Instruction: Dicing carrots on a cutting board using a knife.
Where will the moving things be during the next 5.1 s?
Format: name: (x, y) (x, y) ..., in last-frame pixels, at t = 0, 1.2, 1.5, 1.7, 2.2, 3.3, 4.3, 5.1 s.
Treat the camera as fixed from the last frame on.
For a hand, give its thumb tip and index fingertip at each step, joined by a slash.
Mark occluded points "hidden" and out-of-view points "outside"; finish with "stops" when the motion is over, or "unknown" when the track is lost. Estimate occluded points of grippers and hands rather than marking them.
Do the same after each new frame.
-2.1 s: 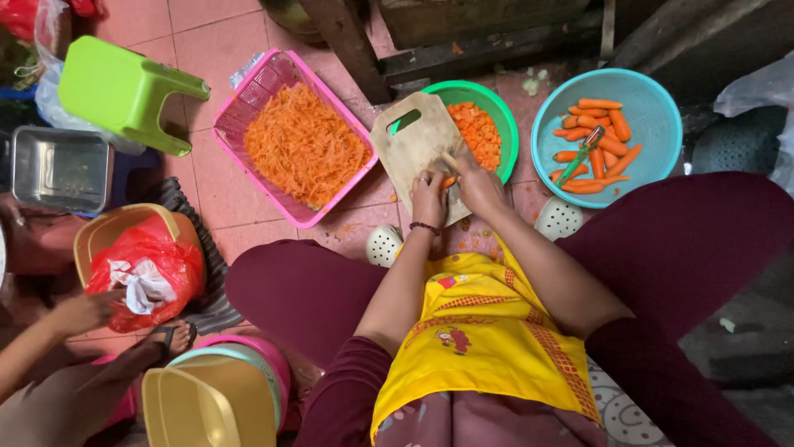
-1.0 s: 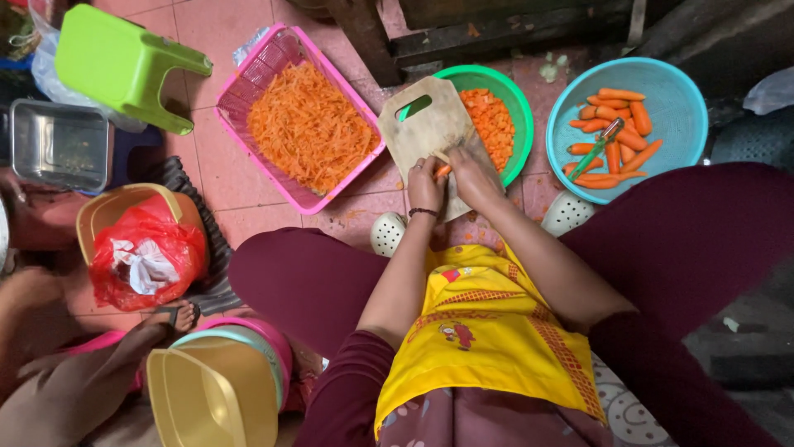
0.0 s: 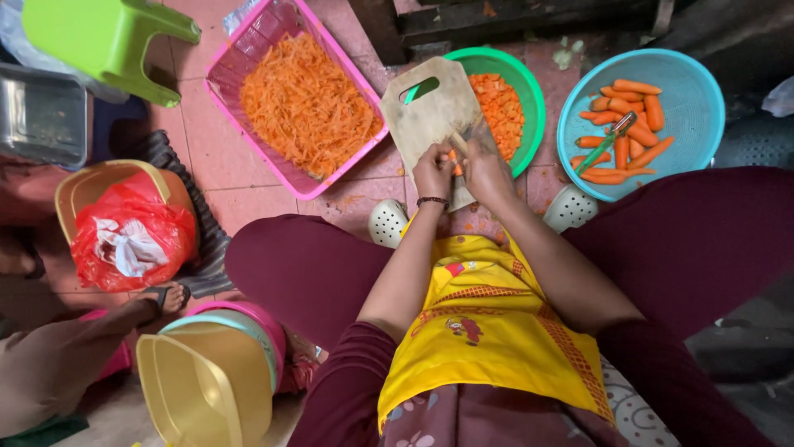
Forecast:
wide-bladed knife with wooden handle: (463, 148) (458, 154) (455, 156) (454, 158) (471, 147) (464, 163) (460, 155) (450, 166)
left hand: (453, 164)/(449, 153) (447, 166)/(444, 159) (448, 169)/(445, 162) (449, 167)/(445, 162) (457, 170)/(440, 153) (454, 167)/(446, 173) (445, 166)/(436, 160) (448, 171)/(435, 160)
right hand: (466, 157)/(470, 153) (463, 169)/(465, 152) (461, 169)/(462, 161) (461, 172)/(459, 164) (473, 165)/(478, 153) (464, 177)/(467, 164) (464, 171)/(468, 163) (459, 180)/(458, 168)

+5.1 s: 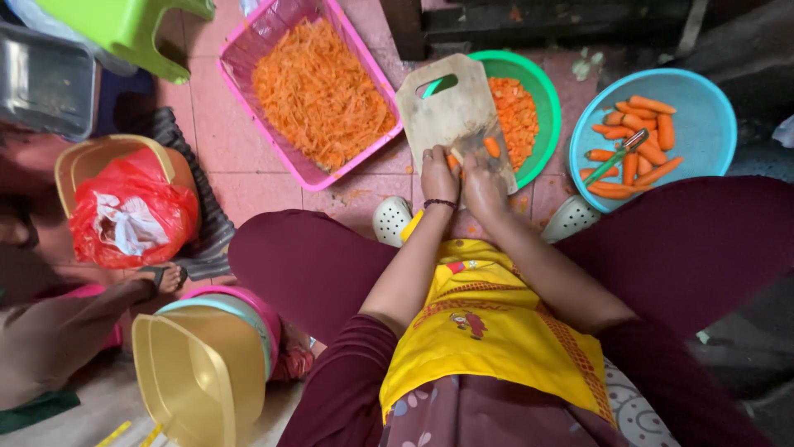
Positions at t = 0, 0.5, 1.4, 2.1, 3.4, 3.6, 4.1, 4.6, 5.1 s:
wide-bladed knife with wooden handle: (462, 161) (488, 146) (479, 152) (473, 154) (464, 160) (462, 167) (458, 167) (460, 169) (478, 168)
peeled carrot: (452, 161) (456, 161) (468, 166) (468, 172) (460, 173) (458, 179) (454, 180) (453, 179) (496, 136)
left hand: (459, 166)/(446, 154) (465, 168)/(444, 155) (467, 179)/(460, 159) (471, 178)/(468, 161) (466, 178)/(460, 167) (461, 183)/(456, 172) (457, 183)/(450, 177) (456, 182)/(448, 177) (498, 133)/(505, 129)
right hand: (469, 176)/(469, 164) (492, 162)/(494, 153) (489, 163)/(486, 155) (484, 168)/(481, 156) (474, 176)/(472, 164) (472, 183)/(472, 172) (469, 186)/(466, 174) (467, 185)/(468, 170) (464, 186)/(469, 185)

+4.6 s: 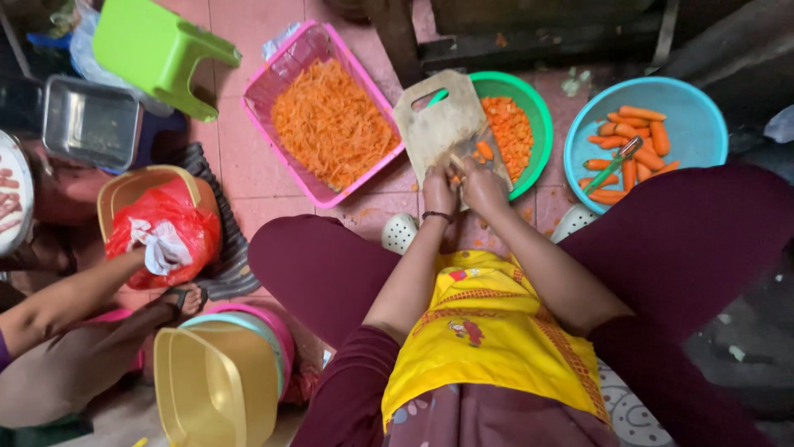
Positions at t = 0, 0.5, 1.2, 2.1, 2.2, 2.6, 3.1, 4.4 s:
wide-bladed knife with wooden handle: (460, 166) (477, 164) (483, 136) (467, 155) (468, 154) (469, 157) (468, 158) (471, 150)
peeled carrot: (455, 179) (495, 136) (463, 150) (462, 165) (463, 162) (461, 168) stops
left hand: (459, 182)/(450, 177) (497, 133)/(504, 129) (466, 155)/(458, 148) (469, 169)/(462, 159) (465, 167)/(457, 159) (459, 170)/(455, 163) stops
right hand: (467, 182)/(468, 168) (464, 182)/(470, 181) (490, 149)/(494, 142) (476, 170)/(475, 153) (476, 174)/(477, 162) (477, 172)/(477, 162) (473, 173)/(474, 165) (475, 169)/(479, 157)

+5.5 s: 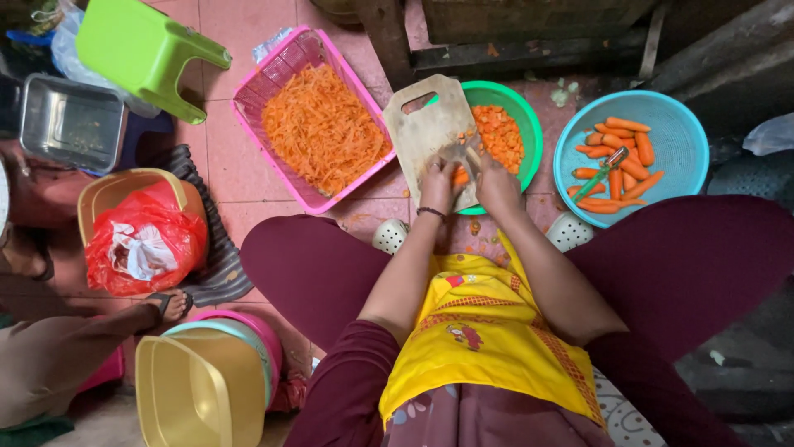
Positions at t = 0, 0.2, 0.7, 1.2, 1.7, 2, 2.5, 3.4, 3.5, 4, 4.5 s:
wooden cutting board: (438, 145) (438, 145) (438, 145) (441, 135) (464, 172) (458, 168) stops
wide-bladed knife with wooden handle: (473, 159) (473, 163) (476, 157) (478, 156) (475, 176) (470, 175) (469, 171) (464, 175) (465, 177) (462, 187) (460, 179)
peeled carrot: (459, 178) (464, 176) (472, 173) (467, 174) (467, 191) (464, 188) (466, 190) (465, 189) (464, 189) (460, 199) (456, 194)
left hand: (462, 187)/(458, 165) (468, 187)/(459, 168) (473, 184)/(469, 167) (453, 172)/(449, 163) (456, 193)/(444, 174) (461, 196)/(458, 185) (462, 189)/(458, 186) (468, 198)/(461, 181) (468, 194)/(461, 179) (464, 203)/(458, 194) (458, 199)/(451, 189)
right hand: (482, 177)/(485, 164) (481, 178)/(481, 167) (486, 176)/(485, 161) (484, 173)/(489, 162) (481, 187)/(482, 178) (477, 186)/(479, 176) (477, 182)/(479, 176) (477, 191)/(474, 174) (471, 192)/(473, 174) (463, 199)/(467, 186) (466, 192)/(469, 179)

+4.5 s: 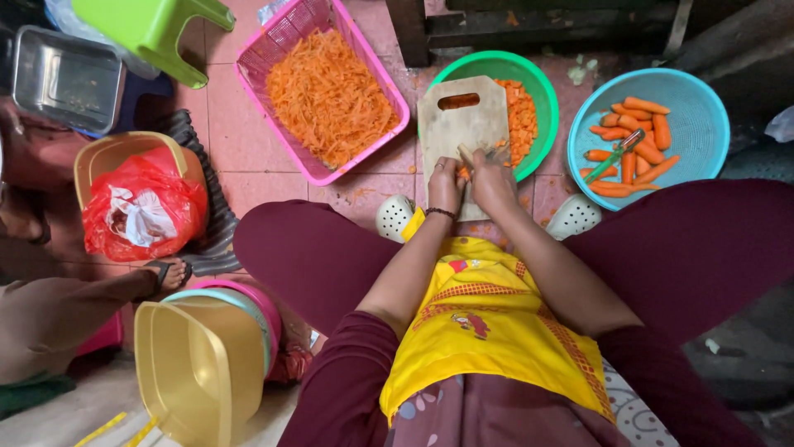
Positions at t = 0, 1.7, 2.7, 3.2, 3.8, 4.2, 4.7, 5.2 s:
wide-bladed knife with wooden handle: (469, 159) (619, 105) (599, 84) (509, 134) (496, 151) (490, 165) (511, 177) (493, 163)
peeled carrot: hidden hidden (582, 124) (481, 164) (486, 162) (479, 174) (473, 168) (479, 176)
left hand: (466, 180)/(460, 169) (447, 148)/(422, 132) (450, 166)/(421, 152) (483, 174)/(483, 151) (486, 169)/(486, 159) (484, 178)/(481, 169) (469, 163)/(461, 150) (470, 184)/(477, 170)
right hand: (475, 173)/(478, 159) (619, 111)/(637, 100) (600, 95)/(612, 92) (513, 146)/(525, 134) (500, 163)/(501, 156) (494, 176)/(497, 163) (510, 199)/(516, 185) (497, 178)/(502, 166)

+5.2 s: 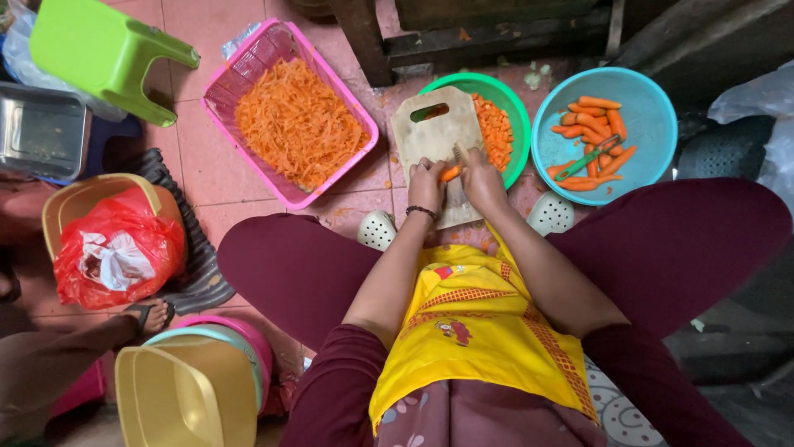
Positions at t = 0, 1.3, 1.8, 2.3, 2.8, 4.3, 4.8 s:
wide-bladed knife with wooden handle: (462, 159) (449, 159) (446, 155) (442, 159) (440, 162) (448, 168) (443, 168)
right hand: (468, 173)/(471, 161) (456, 168)/(458, 159) (452, 170)/(453, 160) (445, 176)/(448, 161) (445, 183)/(448, 163) (449, 178)/(452, 170) (446, 181)/(452, 174)

